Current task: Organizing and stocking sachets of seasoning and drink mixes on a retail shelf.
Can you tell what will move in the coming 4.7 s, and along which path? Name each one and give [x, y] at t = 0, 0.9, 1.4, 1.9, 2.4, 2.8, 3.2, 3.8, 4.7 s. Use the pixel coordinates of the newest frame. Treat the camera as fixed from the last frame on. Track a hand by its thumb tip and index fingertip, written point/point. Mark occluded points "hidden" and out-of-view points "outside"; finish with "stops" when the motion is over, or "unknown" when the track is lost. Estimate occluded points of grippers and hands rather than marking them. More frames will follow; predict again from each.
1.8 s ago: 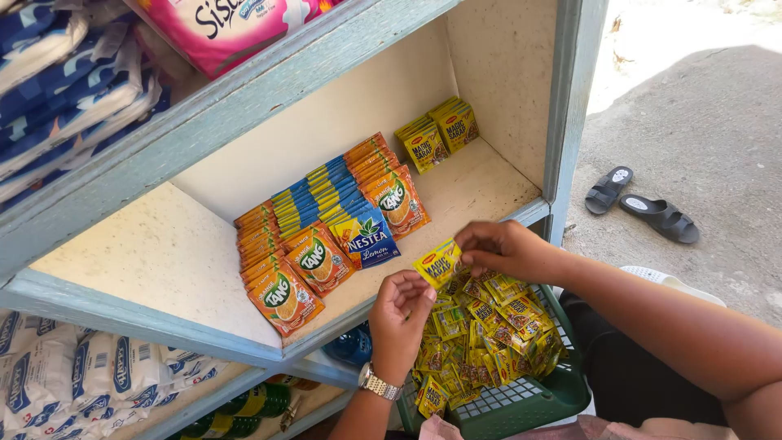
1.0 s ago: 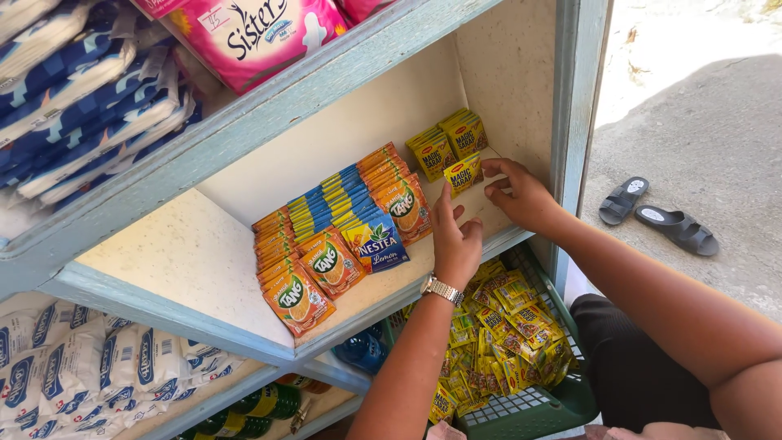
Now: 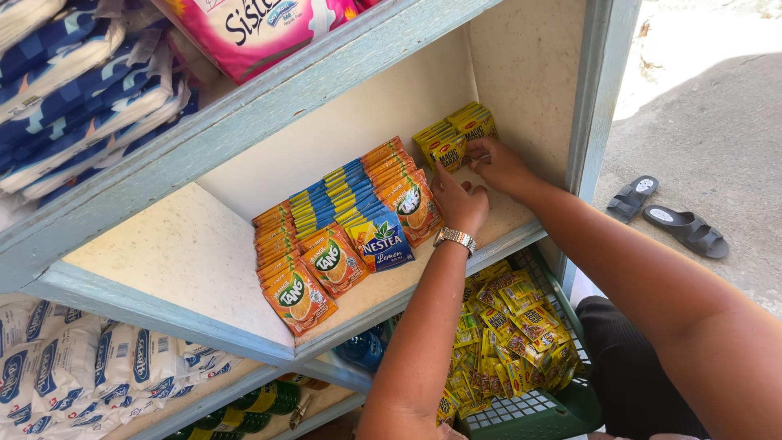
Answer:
yellow Magic Sarap seasoning sachet: [450, 153] [444, 154] [433, 172] stops
yellow Magic Sarap seasoning sachet: hidden hidden hidden hidden hidden [451, 366] [447, 352] [438, 329] [427, 340]
left hand: [477, 188]/[435, 164] [469, 184]/[437, 161] [479, 271]/[485, 250] [425, 391]/[442, 382] [435, 406]/[438, 396] [446, 383]/[452, 353] [446, 369]/[447, 335] [438, 340]/[429, 316] [424, 363]/[430, 334]
right hand: [473, 165]/[470, 147] [473, 169]/[463, 149] [471, 181]/[460, 163] [438, 315]/[431, 308] [492, 409]/[469, 422] [499, 397]/[463, 400] [472, 358]/[450, 354] [446, 332]/[432, 317] [451, 353]/[426, 335]

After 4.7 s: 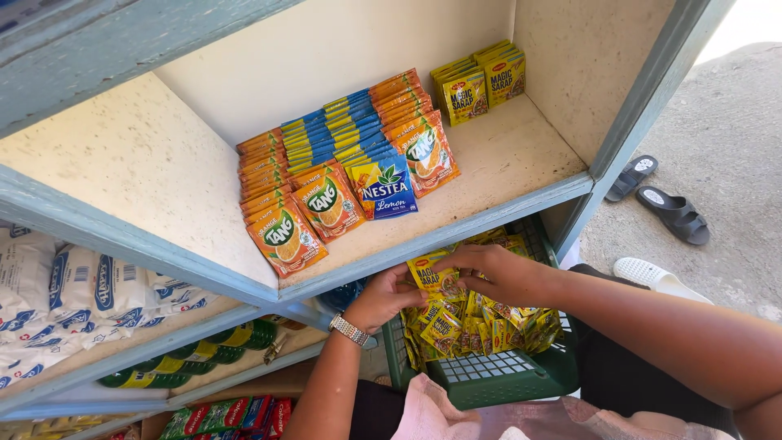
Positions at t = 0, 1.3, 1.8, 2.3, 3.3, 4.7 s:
yellow Magic Sarap seasoning sachet: [433, 274] [443, 231] [481, 176] [525, 140] [507, 98] [501, 78]
left hand: [425, 298]/[433, 271] [431, 259]/[433, 247] [466, 205]/[464, 197] [513, 168]/[509, 162] [492, 113]/[487, 108] [501, 117]/[493, 90]
right hand: [460, 287]/[436, 267] [476, 235]/[465, 214] [509, 203]/[508, 164] [531, 177]/[544, 130] [507, 136]/[514, 98] [513, 123]/[507, 88]

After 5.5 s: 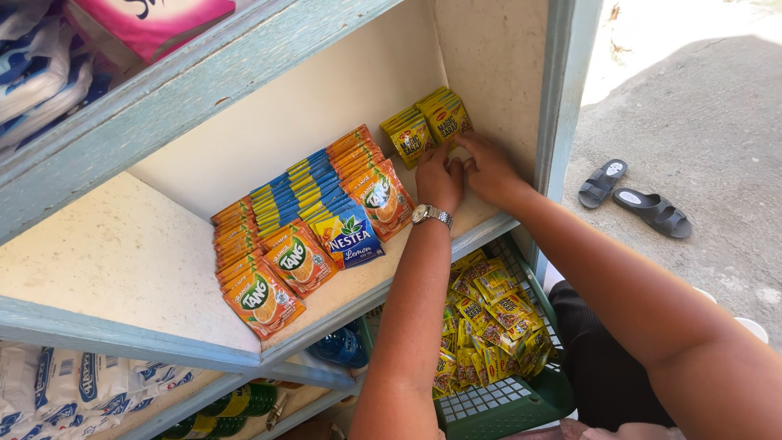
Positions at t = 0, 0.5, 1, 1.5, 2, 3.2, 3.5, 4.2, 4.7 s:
yellow Magic Sarap seasoning sachet: hidden hidden hidden hidden hidden [470, 318] [470, 316] [471, 299] [480, 300]
left hand: [456, 160]/[448, 140] [447, 159]/[446, 140] [442, 166]/[450, 144] [456, 269]/[467, 260] [444, 336]/[453, 323] [467, 334]/[467, 325] [458, 318]/[465, 304] [473, 317]/[473, 311] [477, 318]/[478, 309]
right hand: [472, 164]/[456, 137] [459, 178]/[452, 149] [455, 179]/[451, 150] [455, 205]/[445, 187] [468, 289]/[457, 271] [475, 312]/[471, 307] [477, 313]/[470, 299] [494, 292]/[472, 278] [500, 302]/[495, 294]

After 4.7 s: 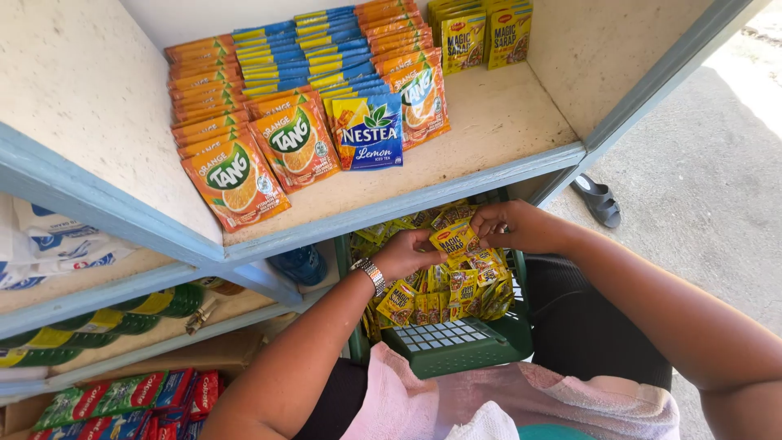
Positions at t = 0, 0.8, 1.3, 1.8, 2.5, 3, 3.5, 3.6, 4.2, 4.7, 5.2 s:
yellow Magic Sarap seasoning sachet: [456, 241] [516, 202] [542, 145] [530, 79] [476, 59] [470, 49] [467, 49] [467, 48] [468, 48] [450, 59] [450, 59]
left hand: [445, 258]/[445, 250] [487, 215]/[492, 203] [510, 161]/[506, 150] [503, 126]/[500, 81] [477, 98]/[452, 60] [478, 92]/[456, 60] [482, 91]/[458, 62] [483, 91]/[461, 62] [481, 91]/[463, 61] [501, 103]/[487, 73] [489, 214]/[509, 188]
right hand: [481, 245]/[476, 236] [531, 203]/[526, 191] [553, 152]/[565, 139] [534, 123]/[547, 77] [494, 88]/[493, 54] [488, 98]/[483, 56] [480, 100]/[476, 58] [478, 101]/[473, 59] [477, 101]/[470, 62] [501, 101]/[496, 71] [518, 157]/[520, 126]

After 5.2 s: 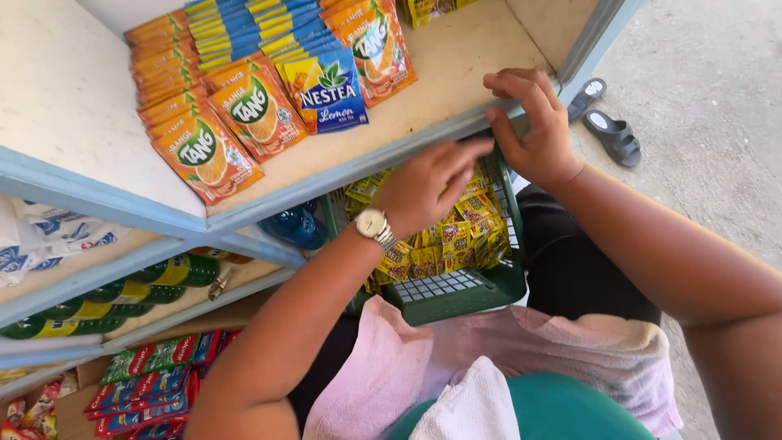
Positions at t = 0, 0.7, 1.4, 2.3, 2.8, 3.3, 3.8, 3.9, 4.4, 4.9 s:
yellow Magic Sarap seasoning sachet: hidden hidden hidden [421, 208] [413, 202] [422, 208] [430, 195] [430, 186] [434, 142] [472, 87]
left hand: [471, 174]/[489, 144] [411, 238]/[423, 220] [433, 266]/[443, 246] [416, 210]/[413, 196] [405, 206]/[403, 192] [404, 224]/[408, 206] [410, 218]/[414, 213] [413, 212]/[415, 207] [412, 171]/[404, 156] [451, 118]/[444, 113]
right hand: [499, 109]/[495, 74] [456, 230]/[431, 223] [463, 247]/[451, 241] [441, 212]/[434, 203] [431, 202]/[433, 202] [444, 210]/[443, 210] [458, 197]/[448, 194] [460, 186]/[447, 180] [471, 150]/[464, 134] [497, 118]/[501, 75]

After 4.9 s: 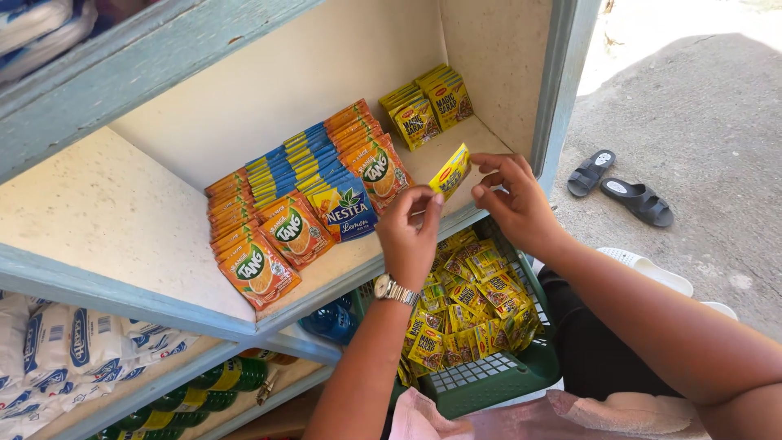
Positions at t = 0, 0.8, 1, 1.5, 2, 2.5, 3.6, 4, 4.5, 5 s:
yellow Magic Sarap seasoning sachet: [451, 172] [456, 121] [454, 117] [452, 100] [451, 96] [453, 93] [450, 98] [443, 113] hidden hidden
left hand: [439, 198]/[433, 195] [444, 136]/[439, 135] [443, 133]/[437, 133] [442, 122]/[437, 120] [447, 128]/[435, 111] [446, 128]/[438, 106] [443, 145]/[450, 120] [461, 237]/[466, 236] [439, 287]/[443, 276] [499, 395]/[488, 342]
right hand: [476, 192]/[473, 161] [464, 153]/[474, 116] [459, 146]/[468, 109] [458, 142]/[465, 105] [459, 137]/[456, 111] [465, 138]/[456, 108] [463, 153]/[450, 123] [449, 165]/[440, 140] [442, 197]/[440, 169] [450, 197]/[449, 182]

